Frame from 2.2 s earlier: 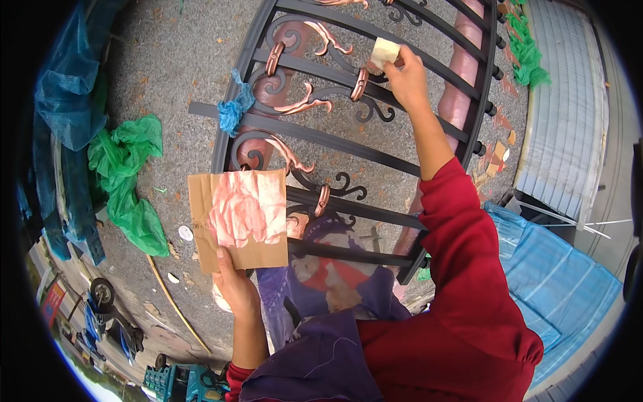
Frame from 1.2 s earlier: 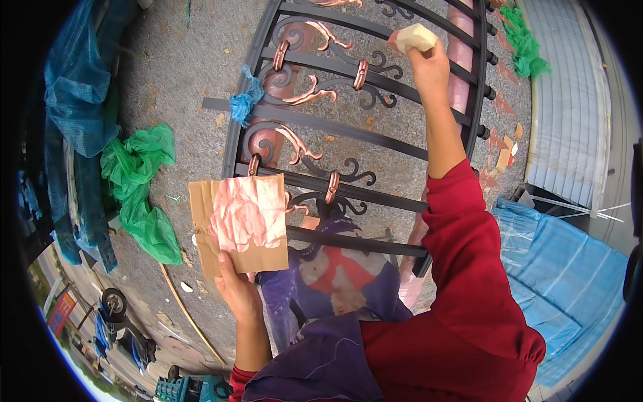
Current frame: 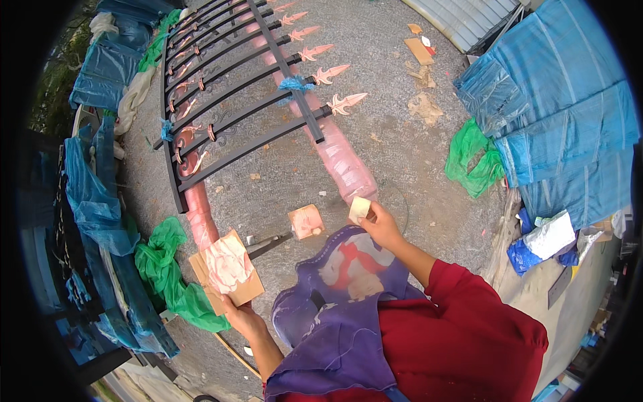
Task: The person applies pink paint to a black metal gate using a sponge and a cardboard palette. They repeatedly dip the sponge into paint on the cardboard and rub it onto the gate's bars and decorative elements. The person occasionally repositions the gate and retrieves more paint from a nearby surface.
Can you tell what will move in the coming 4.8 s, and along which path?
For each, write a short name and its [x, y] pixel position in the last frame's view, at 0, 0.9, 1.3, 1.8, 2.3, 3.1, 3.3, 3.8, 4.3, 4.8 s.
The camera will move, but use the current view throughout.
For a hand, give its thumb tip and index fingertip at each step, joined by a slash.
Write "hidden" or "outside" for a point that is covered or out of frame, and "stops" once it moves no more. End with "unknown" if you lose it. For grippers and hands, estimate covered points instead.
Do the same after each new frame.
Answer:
yellow sponge: [360, 209] [490, 91] [434, 29] outside outside outside [199, 6] [190, 33] stops
cardboard palette with pink paint: [227, 271] [395, 76] [355, 25] outside outside [234, 7] [238, 19] stops
left hand: [222, 297]/[223, 285] [389, 89]/[387, 93] [350, 35]/[349, 41] outside/[313, 0] outside [240, 6]/[240, 14] [243, 13]/[245, 22] [250, 11]/[253, 19] [247, 9]/[251, 17] [245, 9]/[248, 16]
right hand: [361, 220]/[364, 209] [490, 96]/[489, 91] [436, 35]/[433, 29] outside outside outside [203, 5]/[198, 7] [194, 29]/[189, 31] stops

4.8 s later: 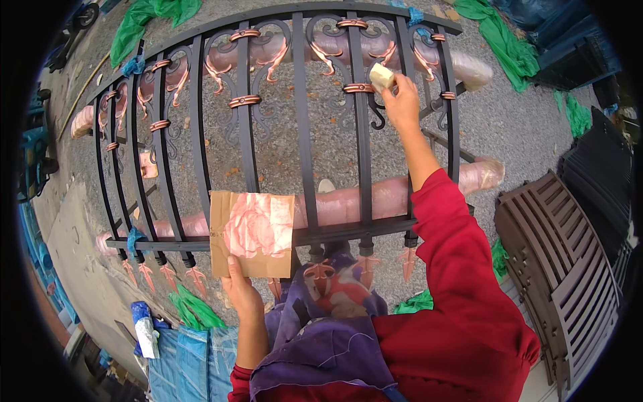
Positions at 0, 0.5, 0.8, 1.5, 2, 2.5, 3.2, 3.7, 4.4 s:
yellow sponge: [382, 76] [433, 66] [385, 51] [320, 40] [335, 33] [329, 24] [334, 24] [409, 34] [479, 103]
cardboard palette with pink paint: [252, 233] [253, 231] [262, 225] [256, 222] [253, 222] [253, 224] [254, 226] [244, 223] [268, 222]
left hand: [229, 259]/[233, 248] [229, 255]/[231, 243] [236, 250]/[237, 236] [230, 245]/[232, 236] [228, 246]/[229, 235] [228, 247]/[230, 237] [228, 248]/[231, 239] [220, 247]/[224, 236] [242, 243]/[240, 229]
right hand: [386, 88]/[393, 78] [426, 73]/[434, 67] [382, 60]/[384, 47] [333, 39]/[321, 31] [341, 36]/[337, 26] [331, 33]/[338, 25] [333, 35]/[342, 29] [402, 41]/[406, 38] [474, 107]/[477, 104]

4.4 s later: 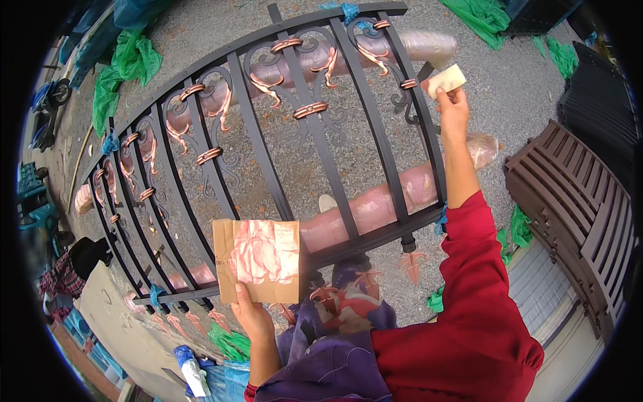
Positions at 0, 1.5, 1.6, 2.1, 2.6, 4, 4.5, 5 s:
yellow sponge: [444, 81] [246, 359] [242, 365] [245, 364] [257, 367] [318, 365] [306, 370] [290, 375]
cardboard palette with pink paint: [257, 261] [192, 327] [188, 338] [194, 338] [202, 337] [257, 340] [245, 357] [236, 366]
left hand: [237, 286]/[235, 272] [199, 353]/[204, 344] [198, 362]/[204, 353] [201, 362]/[203, 350] [210, 365]/[211, 348] [267, 373]/[263, 350] [256, 382]/[255, 366] [250, 387]/[245, 370]
right hand: [439, 88]/[443, 83] [259, 363]/[255, 355] [257, 366]/[253, 358] [285, 364]/[281, 355] [308, 342]/[304, 333] [391, 229]/[392, 220] [383, 240]/[383, 231] [325, 321]/[318, 312]

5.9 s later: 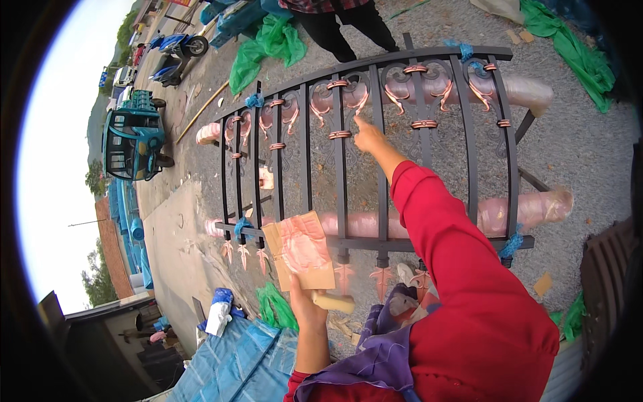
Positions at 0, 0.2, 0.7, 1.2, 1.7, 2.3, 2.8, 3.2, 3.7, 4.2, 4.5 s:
yellow sponge: [334, 301] [335, 308] [338, 316] [328, 340] [313, 377] [322, 349] [312, 380] [338, 399] outside outside outside
cardboard palette with pink paint: [299, 251] [301, 260] [303, 275] [287, 318] [276, 367] [295, 384] outside outside outside outside outside
left hand: [289, 276]/[302, 263] [291, 283]/[307, 273] [297, 298]/[306, 288] [290, 332]/[293, 320] [286, 376]/[289, 365] [310, 388]/[311, 379] outside outside outside outside outside
right hand: [356, 136]/[356, 117] [350, 127]/[351, 110] [366, 167]/[362, 164] [360, 302]/[356, 292] [324, 380]/[311, 371] [327, 351]/[321, 345] [313, 381]/[311, 378] [339, 400]/[338, 397] outside outside outside

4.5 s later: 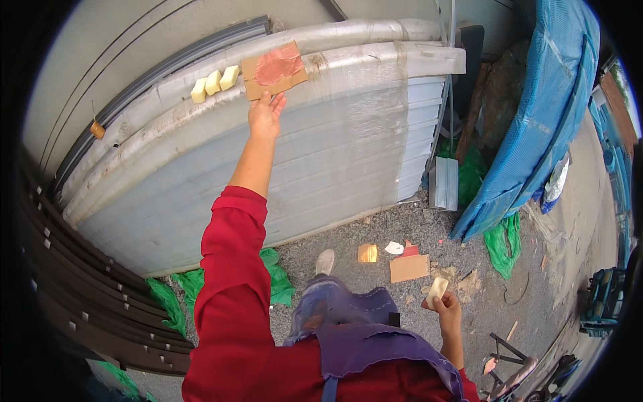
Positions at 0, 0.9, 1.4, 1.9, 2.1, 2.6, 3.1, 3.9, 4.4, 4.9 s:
yellow sponge: [436, 291] [374, 102] [324, 47] hidden hidden hidden hidden hidden hidden hidden
torn brown and red cardboard piece: [409, 266] [409, 266] [409, 266] [409, 266] [409, 266] [410, 263] [427, 270] [447, 398] outside outside
left hand: [268, 94]/[270, 92] [267, 85]/[271, 87] [265, 98]/[273, 103] [288, 221]/[291, 226] [309, 263]/[307, 258] [319, 285]/[322, 278] [336, 279]/[340, 273] [467, 369]/[475, 363] outside outside
right hand: [437, 299]/[436, 294] [377, 107]/[380, 105] [326, 50]/[334, 47] [411, 72]/[415, 72] [427, 199]/[429, 201] [388, 270]/[404, 269] [404, 281]/[410, 280] outside outside outside

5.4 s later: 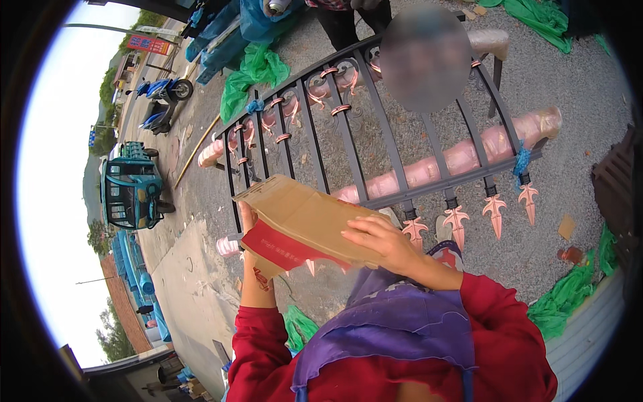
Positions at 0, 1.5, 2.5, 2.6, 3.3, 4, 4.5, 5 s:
torn brown and red cardboard piece: [306, 227] [280, 125] [313, 90] [314, 92] [317, 84] [324, 85] [321, 84] [317, 83]
left hand: [244, 201]/[261, 184] [232, 117]/[234, 117] [301, 171]/[306, 170] [304, 170]/[308, 169] [325, 125]/[314, 125] [328, 113]/[331, 113] [330, 114]/[333, 112] [333, 115]/[331, 112]
right hand: [362, 252]/[346, 233] [327, 133]/[314, 124] [346, 117]/[341, 112] [354, 126]/[349, 122] [415, 158]/[411, 153] [383, 135]/[379, 130] [354, 131]/[352, 120] [344, 124]/[337, 104]

